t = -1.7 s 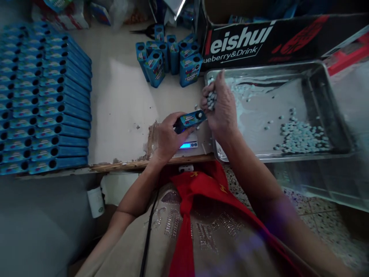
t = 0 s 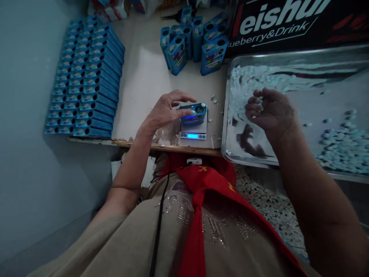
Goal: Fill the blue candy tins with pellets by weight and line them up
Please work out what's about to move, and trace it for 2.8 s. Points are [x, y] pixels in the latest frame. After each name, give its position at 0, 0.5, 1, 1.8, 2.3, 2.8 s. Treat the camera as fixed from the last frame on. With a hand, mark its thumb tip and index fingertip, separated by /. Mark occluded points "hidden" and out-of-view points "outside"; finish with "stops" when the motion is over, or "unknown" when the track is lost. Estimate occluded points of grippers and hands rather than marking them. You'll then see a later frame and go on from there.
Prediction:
blue candy tin: [193, 114] [194, 114] [193, 114] [193, 114] [195, 111] [233, 94]
handful of pale candy pellets: [259, 103] [264, 102] [292, 95] hidden hidden hidden
left hand: [195, 115]/[192, 105] [198, 115]/[199, 111] [184, 103]/[179, 100] [178, 122]/[173, 106] [198, 119]/[195, 107] [219, 98]/[240, 92]
right hand: [255, 96]/[256, 96] [259, 99]/[259, 92] [290, 91]/[302, 86] unknown

